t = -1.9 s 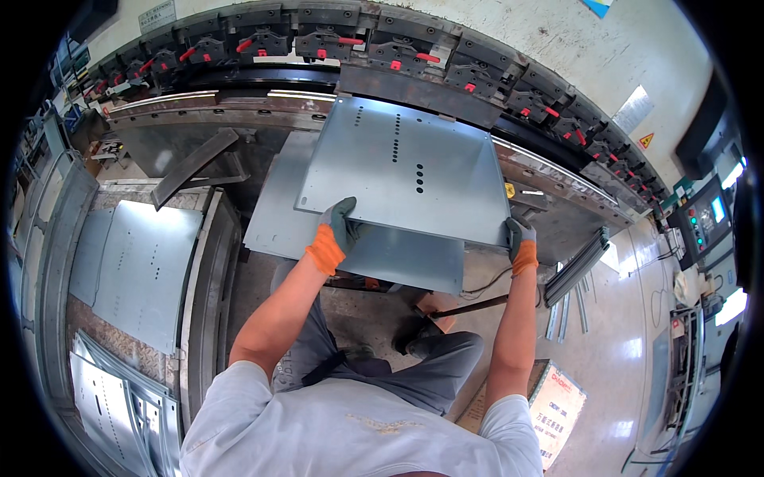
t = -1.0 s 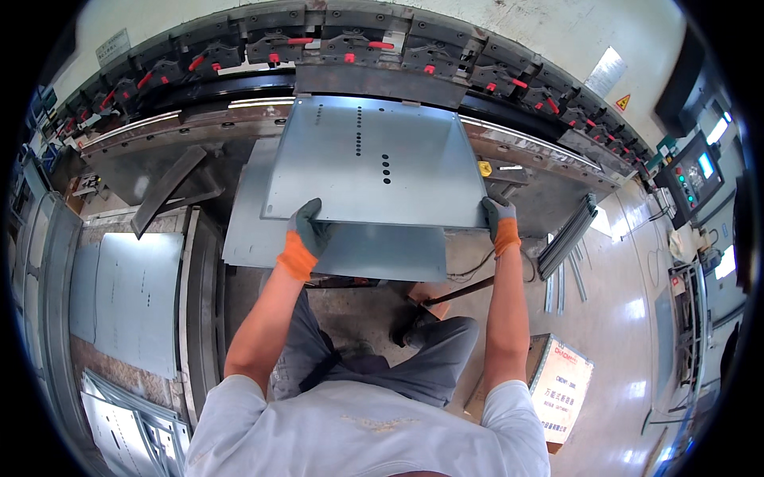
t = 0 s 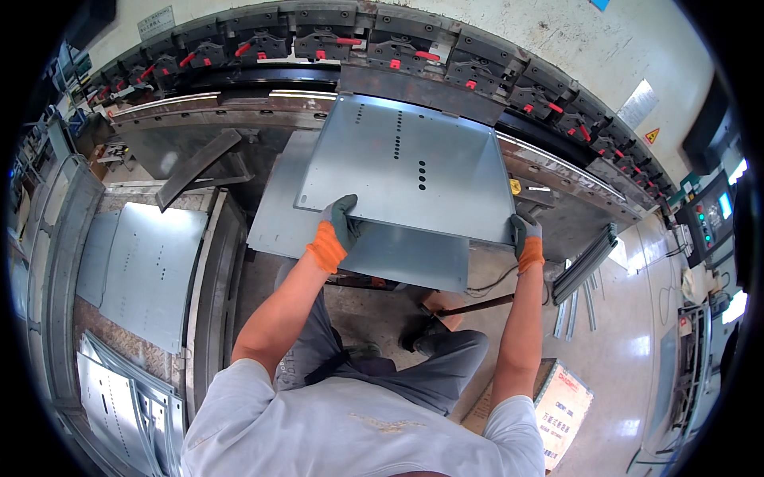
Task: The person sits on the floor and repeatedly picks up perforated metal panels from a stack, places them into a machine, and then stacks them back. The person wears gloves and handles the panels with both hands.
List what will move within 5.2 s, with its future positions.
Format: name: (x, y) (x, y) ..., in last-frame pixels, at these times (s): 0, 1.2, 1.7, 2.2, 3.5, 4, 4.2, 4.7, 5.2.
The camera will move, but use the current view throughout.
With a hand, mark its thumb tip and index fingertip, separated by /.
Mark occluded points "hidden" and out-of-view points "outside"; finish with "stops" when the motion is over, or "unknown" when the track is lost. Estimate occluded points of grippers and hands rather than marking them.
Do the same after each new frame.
metal panel with long rows of holes: (407, 166) (459, 103) (531, 134) (536, 148) (550, 210) (103, 329) (81, 359) (95, 419) (106, 400)
left hand: (351, 197)/(362, 195) (369, 57)/(380, 82) (423, 100)/(439, 57) (403, 95)/(408, 61) (360, 144)/(375, 117) (109, 290)/(96, 278) (80, 389)/(79, 384) unknown
right hand: (513, 216)/(512, 209) (579, 271)/(563, 258) (445, 326)/(434, 323) (439, 319)/(430, 316) (436, 320)/(429, 319) (420, 311)/(411, 310) (403, 303)/(395, 302) (402, 324)/(396, 316) (415, 329)/(403, 320)

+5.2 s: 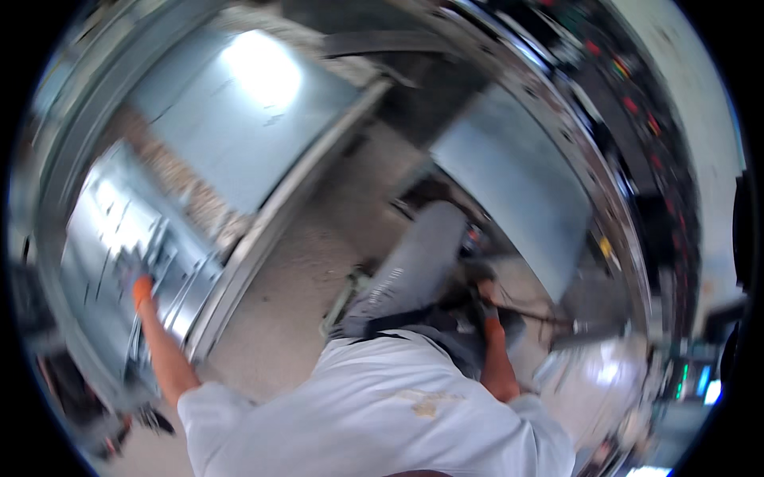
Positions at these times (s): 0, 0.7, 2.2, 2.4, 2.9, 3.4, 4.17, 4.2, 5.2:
metal panel with long rows of holes: (113, 233) (170, 296) stops
metal panel with a cluster of holes: (519, 185) (520, 183) (554, 188) (555, 190) (555, 189) (554, 188) (590, 189) (598, 187) (623, 130)
left hand: (148, 256)/(128, 250) (497, 205)/(501, 169) (535, 203)/(536, 199) (538, 204)/(538, 201) (534, 204)/(534, 201) (534, 204)/(533, 200) (592, 194)/(595, 194) (600, 187)/(602, 190) (616, 48)/(618, 83)
right hand: (479, 304)/(474, 292) (514, 255)/(489, 243) (608, 288)/(602, 266) (593, 307)/(591, 286) (570, 287)/(565, 275) (560, 280)/(550, 265) (580, 286)/(572, 267) (580, 287)/(572, 269) (562, 301)/(557, 284)

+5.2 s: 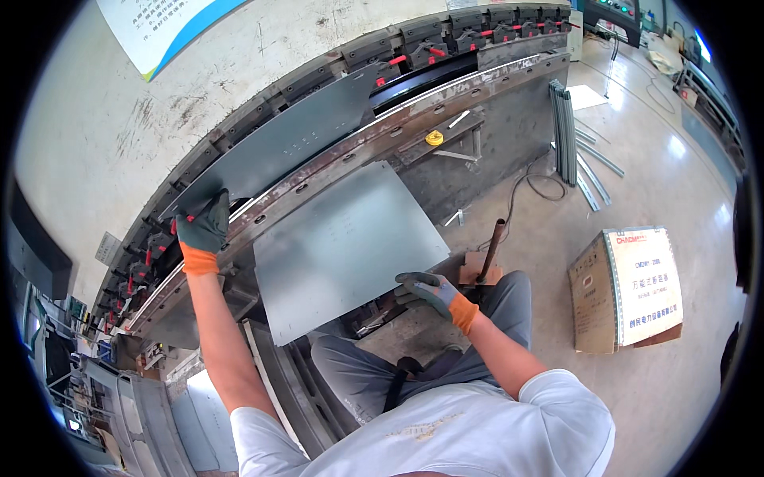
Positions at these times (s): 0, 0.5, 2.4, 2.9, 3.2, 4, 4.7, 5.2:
metal panel with a cluster of holes: (284, 137) (283, 140) (322, 210) (324, 206) (326, 206) (325, 205) (273, 163) (292, 158)
left hand: (175, 205)/(210, 187) (183, 204)/(206, 186) (301, 281)/(302, 271) (301, 275)/(305, 266) (302, 274)/(306, 267) (302, 274)/(308, 267) (212, 201)/(234, 192) (188, 225)/(234, 208)
right hand: (413, 283)/(400, 278) (410, 285)/(397, 280) (417, 209)/(411, 198) (423, 198)/(418, 193) (425, 199)/(419, 193) (423, 198)/(416, 191) (405, 237)/(391, 237) (420, 268)/(407, 268)

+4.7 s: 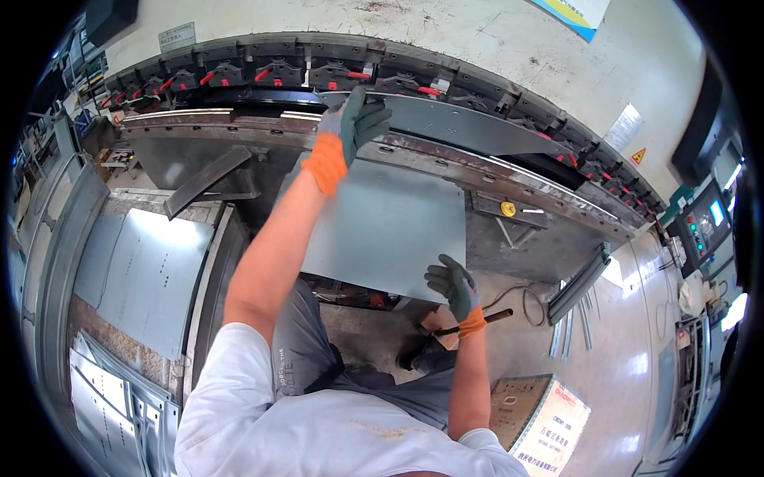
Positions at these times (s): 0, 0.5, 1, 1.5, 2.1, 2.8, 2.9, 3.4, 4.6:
metal panel with a cluster of holes: (436, 123) (442, 132) (437, 132) (440, 133) (427, 202) (451, 256) (421, 246) (396, 208) (400, 201)
left hand: (359, 94)/(372, 105) (303, 85)/(349, 114) (331, 93)/(357, 105) (334, 96)/(359, 103) (359, 223)/(364, 224) (336, 231)/(338, 221) (291, 250)/(302, 244) (283, 235)/(297, 226) (301, 230)/(307, 221)
right hand: (460, 269)/(444, 258) (446, 300)/(430, 290) (432, 304)/(420, 296) (428, 307)/(416, 298) (433, 301)/(420, 286) (480, 331)/(480, 322) (468, 327)/(469, 316) (473, 264)/(468, 260) (480, 250)/(473, 249)

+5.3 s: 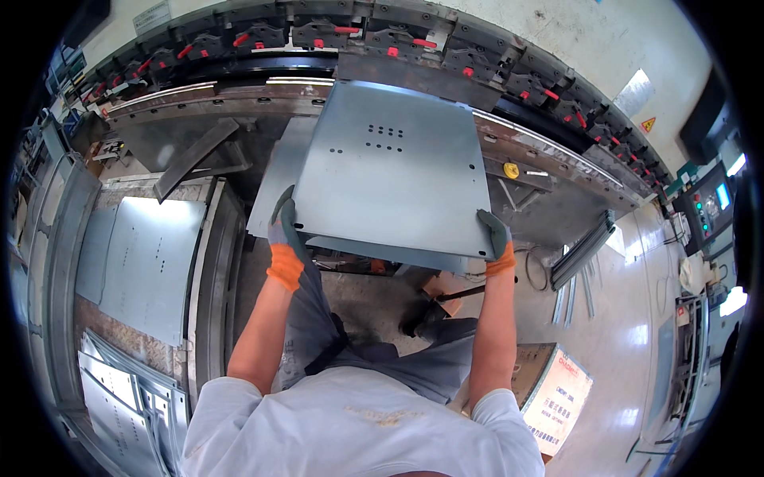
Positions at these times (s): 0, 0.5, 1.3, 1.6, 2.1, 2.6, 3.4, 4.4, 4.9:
metal panel with a cluster of holes: (394, 163) (398, 142) (423, 82) (421, 81) (422, 83) (406, 127) (459, 209) (404, 154) (408, 147)
left hand: (290, 201)/(296, 191) (275, 168)/(292, 152) (271, 53)/(324, 77) (286, 47)/(341, 70) (297, 47)/(340, 59) (299, 104)/(324, 106) (347, 146)/(359, 147) (290, 175)/(292, 168) (300, 171)/(299, 163)
right hand: (483, 213)/(475, 211) (520, 207)/(497, 193) (475, 246)/(451, 238) (461, 258)/(440, 252) (451, 263)/(431, 258) (440, 265)/(420, 255) (498, 299)/(499, 288) (510, 204)/(505, 193) (509, 192)/(508, 180)

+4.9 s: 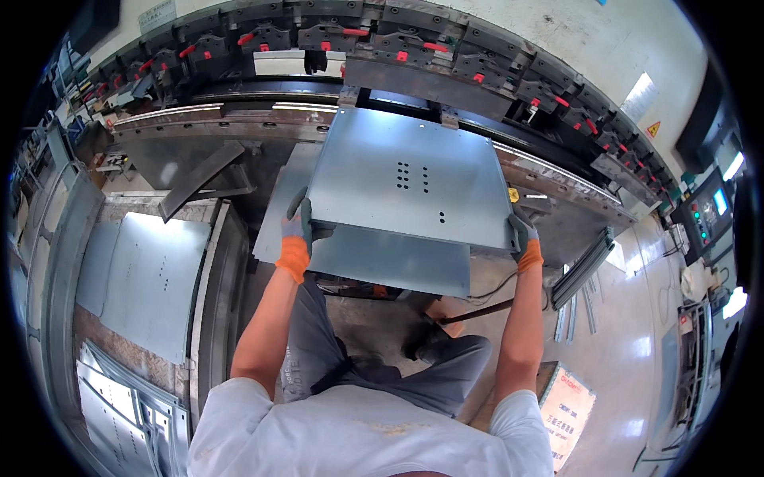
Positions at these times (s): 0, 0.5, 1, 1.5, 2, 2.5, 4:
metal panel with a cluster of holes: (414, 174) (415, 176) (414, 175) (415, 176) (415, 175) (417, 174) (473, 122)
left hand: (308, 197)/(307, 189) (309, 197)/(308, 189) (310, 197)/(307, 188) (312, 199)/(310, 190) (310, 197)/(310, 188) (310, 190)/(310, 184) (447, 120)/(456, 90)
right hand: (512, 216)/(512, 204) (513, 217)/(512, 206) (513, 217)/(513, 207) (514, 218)/(514, 207) (514, 218)/(513, 207) (523, 216)/(520, 206) (417, 328)/(405, 323)

